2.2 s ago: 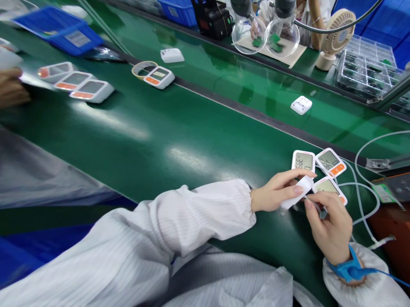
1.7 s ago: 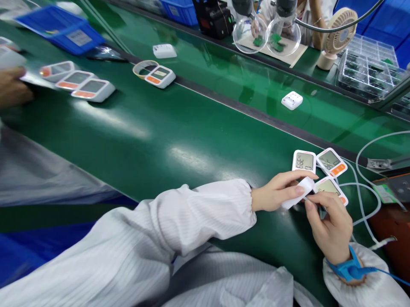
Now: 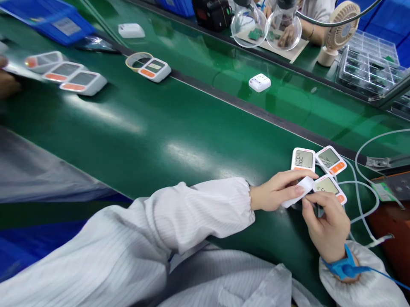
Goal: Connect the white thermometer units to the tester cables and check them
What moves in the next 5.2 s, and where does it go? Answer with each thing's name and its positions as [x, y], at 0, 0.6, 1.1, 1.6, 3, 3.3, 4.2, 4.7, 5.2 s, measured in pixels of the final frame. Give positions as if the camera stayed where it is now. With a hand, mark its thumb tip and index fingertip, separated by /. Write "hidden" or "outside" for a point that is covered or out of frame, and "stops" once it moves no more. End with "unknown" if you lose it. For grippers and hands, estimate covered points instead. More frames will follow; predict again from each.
white thermometer unit with orange buttons: [298, 192] [302, 190] [301, 193] [303, 190] [311, 189] stops
left hand: [307, 191]/[319, 179] [304, 200]/[321, 179] [307, 196]/[318, 177] [306, 200]/[319, 181] [309, 208]/[318, 171] stops
right hand: [307, 197]/[305, 203] [305, 199]/[304, 205] [308, 200]/[307, 204] [306, 200]/[306, 206] [317, 198]/[315, 176] stops

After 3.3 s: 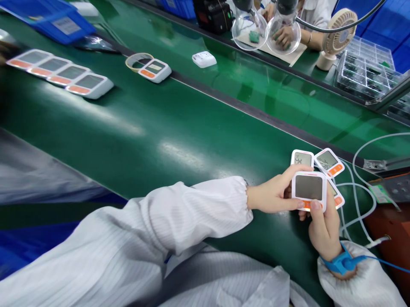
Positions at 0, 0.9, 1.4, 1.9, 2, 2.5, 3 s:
white thermometer unit with orange buttons: [309, 191] [309, 191] [309, 191] [308, 191] [308, 191] [308, 191] [309, 202]
left hand: [306, 209]/[316, 173] [306, 210]/[316, 173] [306, 211]/[315, 174] [306, 210]/[315, 174] [306, 210]/[315, 173] [306, 210]/[315, 175] [291, 180]/[313, 193]
right hand: [314, 200]/[312, 179] [314, 201]/[311, 181] [314, 200]/[311, 181] [314, 200]/[313, 179] [314, 200]/[313, 179] [314, 198]/[312, 179] [317, 213]/[308, 190]

